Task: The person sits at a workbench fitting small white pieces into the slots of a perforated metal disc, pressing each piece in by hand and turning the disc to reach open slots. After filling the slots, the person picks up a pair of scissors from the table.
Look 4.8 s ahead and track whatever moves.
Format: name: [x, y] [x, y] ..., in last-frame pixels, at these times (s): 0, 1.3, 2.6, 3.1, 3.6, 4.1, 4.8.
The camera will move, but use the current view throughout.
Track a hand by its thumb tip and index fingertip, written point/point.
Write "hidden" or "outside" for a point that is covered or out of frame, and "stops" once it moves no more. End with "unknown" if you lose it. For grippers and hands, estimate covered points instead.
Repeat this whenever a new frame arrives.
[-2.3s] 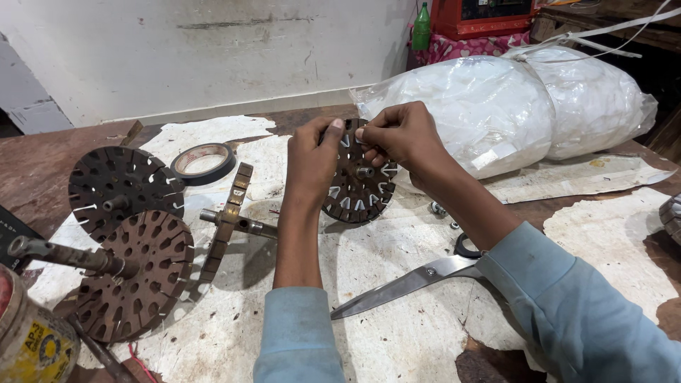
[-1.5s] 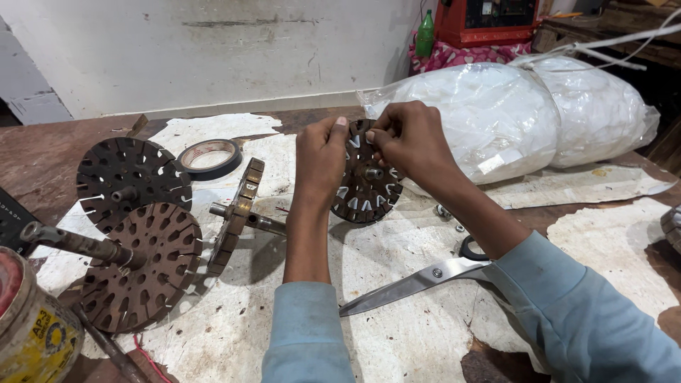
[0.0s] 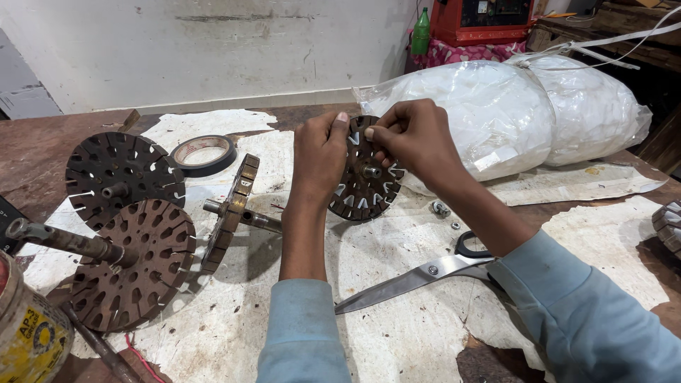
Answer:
small white insulation piece: [367, 135] [357, 138] [357, 138] [352, 137] [352, 137] [354, 138] [360, 136]
left hand: [342, 112]/[349, 137] [360, 134]/[336, 123] [352, 138]/[340, 129] [349, 139]/[337, 131] [351, 138]/[334, 129] [350, 139]/[331, 127] [357, 139]/[335, 128]
right hand: [373, 131]/[376, 134] [356, 143]/[354, 100] [361, 135]/[354, 120] [355, 138]/[353, 116] [357, 140]/[362, 137] [357, 140]/[358, 137] [362, 132]/[371, 123]

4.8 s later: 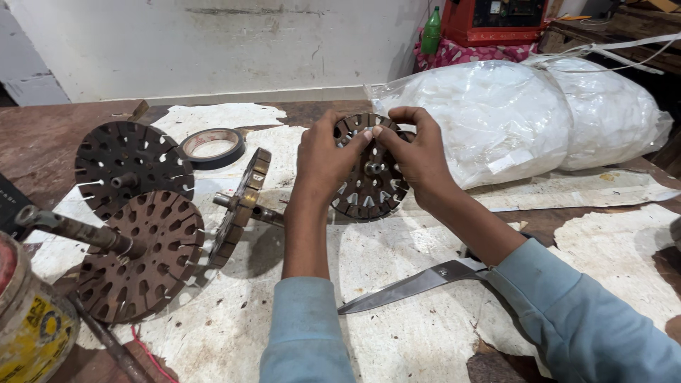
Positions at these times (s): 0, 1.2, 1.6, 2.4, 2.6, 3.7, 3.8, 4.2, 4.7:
left hand: [370, 135]/[347, 123] [374, 135]/[348, 121] [370, 132]/[353, 124] [371, 134]/[349, 130] [372, 138]/[350, 129] [368, 133]/[344, 128] [369, 131]/[344, 125] [367, 130]/[345, 124] [334, 87]/[336, 129]
right hand: [375, 128]/[385, 119] [372, 130]/[372, 126] [374, 129]/[374, 126] [378, 123]/[367, 124] [374, 121]/[369, 132] [372, 124]/[369, 124] [369, 123]/[367, 121] [366, 122]/[366, 119] [382, 138]/[372, 119]

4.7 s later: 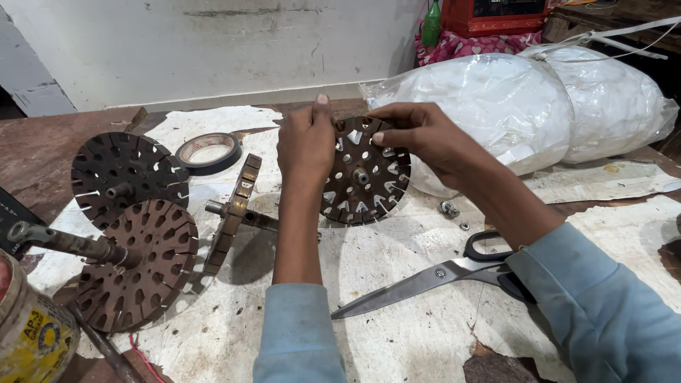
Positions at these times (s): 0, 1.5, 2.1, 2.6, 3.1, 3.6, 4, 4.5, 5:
slotted metal disc with white inserts: [361, 172] [342, 197] [357, 192] [368, 180] stops
small white insulation piece: [355, 136] hidden hidden hidden [372, 141] [368, 144] hidden hidden hidden
left hand: [324, 90]/[328, 132] [343, 112]/[339, 129] [321, 87]/[351, 130] [309, 81]/[342, 132] [360, 111]/[359, 131] [356, 114]/[359, 131] [366, 133]/[359, 133] [378, 142]/[356, 135] [381, 139]/[354, 133]
right hand: [374, 139]/[364, 120] [346, 150]/[351, 123] [360, 142]/[353, 142] [355, 156]/[354, 140] [392, 111]/[378, 137] [387, 114]/[375, 133] [383, 123]/[372, 131] [385, 113]/[372, 136] [383, 117]/[373, 137]

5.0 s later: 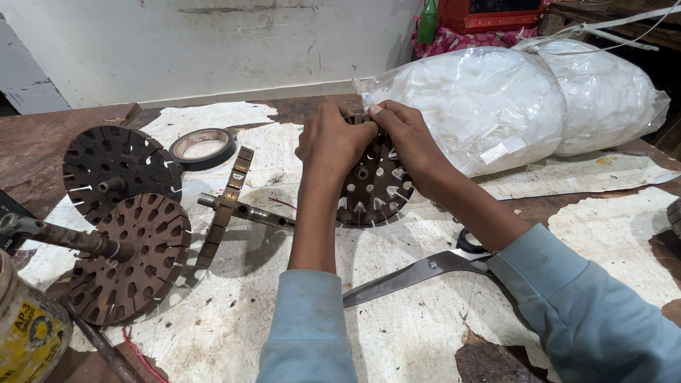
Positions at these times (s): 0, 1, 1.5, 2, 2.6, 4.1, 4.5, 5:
slotted metal disc with white inserts: [363, 172] [361, 171] [356, 170] [344, 156] [334, 159] stops
small white insulation piece: hidden hidden hidden hidden hidden [370, 94] [368, 104] [362, 121]
left hand: [374, 130]/[348, 125] [348, 121]/[351, 123] [337, 123]/[328, 117] [324, 117]/[317, 118] [306, 112]/[305, 95] [364, 99]/[362, 93] [358, 108]/[360, 101] [356, 121]/[357, 116]
right hand: [376, 108]/[367, 128] [390, 90]/[380, 103] [427, 164]/[425, 160] [427, 150]/[428, 150] [419, 132]/[419, 134] [377, 98]/[371, 86] [375, 111]/[371, 96] [368, 131]/[368, 121]

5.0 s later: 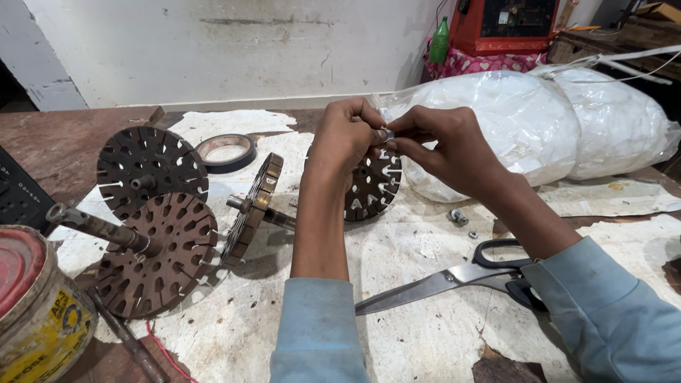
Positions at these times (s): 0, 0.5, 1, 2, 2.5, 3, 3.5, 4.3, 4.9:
small white insulation piece: [387, 135] [383, 136] [384, 135] hidden hidden hidden hidden [356, 133] [358, 132]
left hand: [380, 135]/[382, 130] [380, 135]/[383, 122] [388, 129]/[383, 128] [340, 118]/[333, 123] [342, 125]/[336, 131] [336, 123]/[333, 130] [339, 120]/[334, 127] [342, 111]/[337, 124] [359, 134]/[341, 119]
right hand: [393, 146]/[394, 136] [391, 137]/[387, 137] [391, 135]/[382, 135] [362, 131]/[367, 141] [360, 134]/[367, 139] [354, 132]/[363, 139] [354, 131]/[360, 136] [361, 113]/[369, 118] [359, 131]/[348, 116]

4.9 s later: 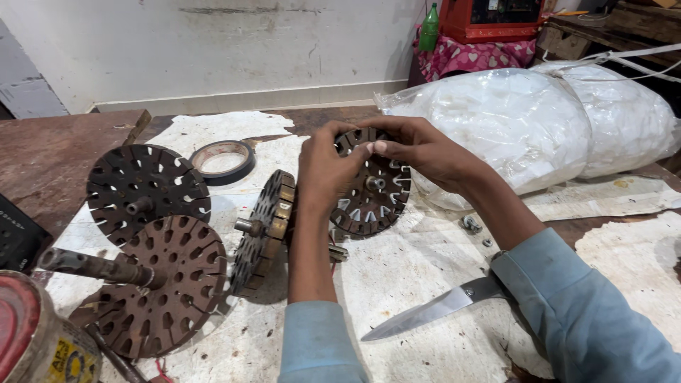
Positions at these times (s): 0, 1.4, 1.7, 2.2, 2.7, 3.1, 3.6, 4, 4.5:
slotted metal disc with white inserts: [367, 183] [368, 184] [369, 183] [369, 183] [380, 186] [382, 196] [360, 202] stops
left hand: [374, 149]/[353, 132] [370, 145]/[352, 140] [367, 143]/[349, 139] [368, 148]/[353, 139] [378, 108]/[376, 122] [398, 111]/[387, 139] [387, 111]/[386, 143] stops
right hand: [376, 147]/[361, 129] [370, 147]/[360, 130] [369, 145]/[359, 129] [375, 146]/[361, 132] [404, 129]/[388, 130] [405, 143]/[391, 124] [378, 141]/[375, 129] [376, 140]/[372, 128] [381, 131]/[373, 132]

